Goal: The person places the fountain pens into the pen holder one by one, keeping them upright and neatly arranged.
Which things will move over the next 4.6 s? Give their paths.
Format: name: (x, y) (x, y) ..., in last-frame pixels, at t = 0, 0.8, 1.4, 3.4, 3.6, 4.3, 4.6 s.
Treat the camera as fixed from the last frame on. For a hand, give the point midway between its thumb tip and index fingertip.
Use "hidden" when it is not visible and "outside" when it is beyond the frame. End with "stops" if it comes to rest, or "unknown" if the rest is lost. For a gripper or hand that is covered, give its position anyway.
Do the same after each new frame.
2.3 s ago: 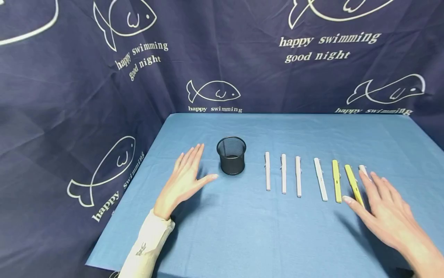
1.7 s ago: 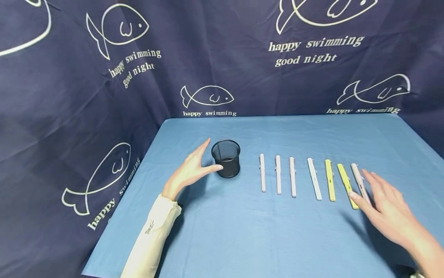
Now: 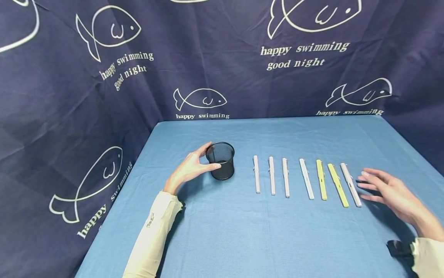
pale pink fountain pen: (351, 185) (351, 185) (351, 185) hidden (351, 183) (348, 173) (346, 170)
right hand: (368, 172) (364, 172) (359, 173) unknown

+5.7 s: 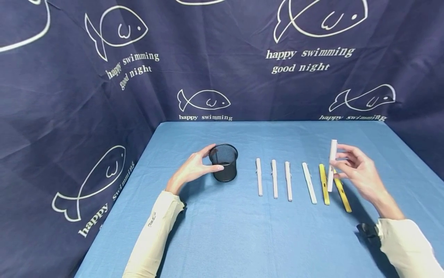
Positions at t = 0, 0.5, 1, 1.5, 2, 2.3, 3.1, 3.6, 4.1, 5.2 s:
pale pink fountain pen: (332, 165) (324, 163) (315, 161) (305, 159) (296, 156) (291, 155) (278, 151) (270, 150) (262, 148) (246, 146)
right hand: (338, 155) (330, 153) (320, 150) (310, 149) (301, 146) (296, 145) (282, 141) (275, 139) (267, 138) (252, 134)

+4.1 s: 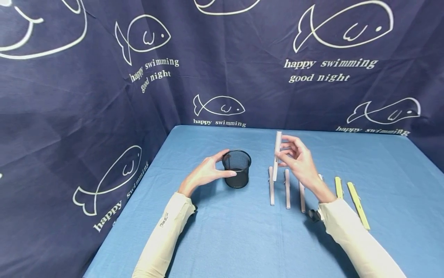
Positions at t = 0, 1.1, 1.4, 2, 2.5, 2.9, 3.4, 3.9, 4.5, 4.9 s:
pale pink fountain pen: (277, 156) (260, 153) (258, 151) (254, 149) (253, 145) (253, 143) (250, 142) (248, 144) (247, 147) (246, 149)
right hand: (283, 146) (267, 141) (265, 141) (262, 139) (261, 135) (260, 133) (258, 132) (256, 134) (255, 137) (254, 139)

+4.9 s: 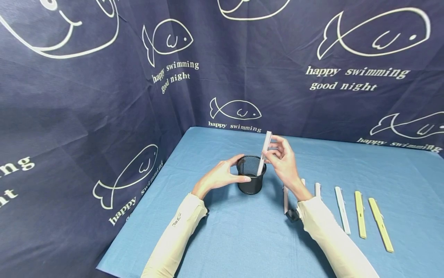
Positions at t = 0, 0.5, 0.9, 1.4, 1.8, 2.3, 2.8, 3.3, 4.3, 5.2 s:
pale pink fountain pen: (264, 154) (263, 155) (263, 155) (263, 157) (253, 171) stops
right hand: (271, 144) (270, 145) (271, 146) (271, 147) (273, 146) (280, 148) (289, 148) (298, 149) (317, 153) (339, 161)

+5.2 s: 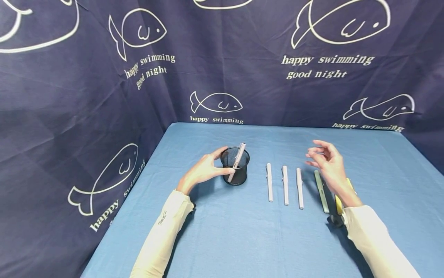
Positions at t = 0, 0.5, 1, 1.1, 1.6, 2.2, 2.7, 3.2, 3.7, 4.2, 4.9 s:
right hand: (316, 147) (324, 151) (330, 153) (331, 153) (342, 154) (348, 157) (354, 160) (361, 164) (365, 167) (366, 169) (365, 175)

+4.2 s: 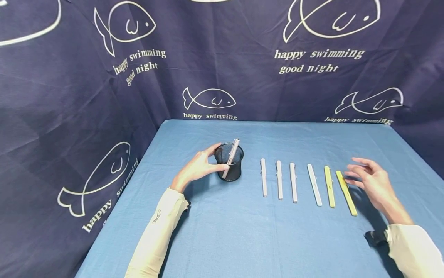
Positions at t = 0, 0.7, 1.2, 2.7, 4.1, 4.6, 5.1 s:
right hand: (357, 163) (356, 168) (351, 173) (349, 179) (350, 179) (351, 175) (347, 171)

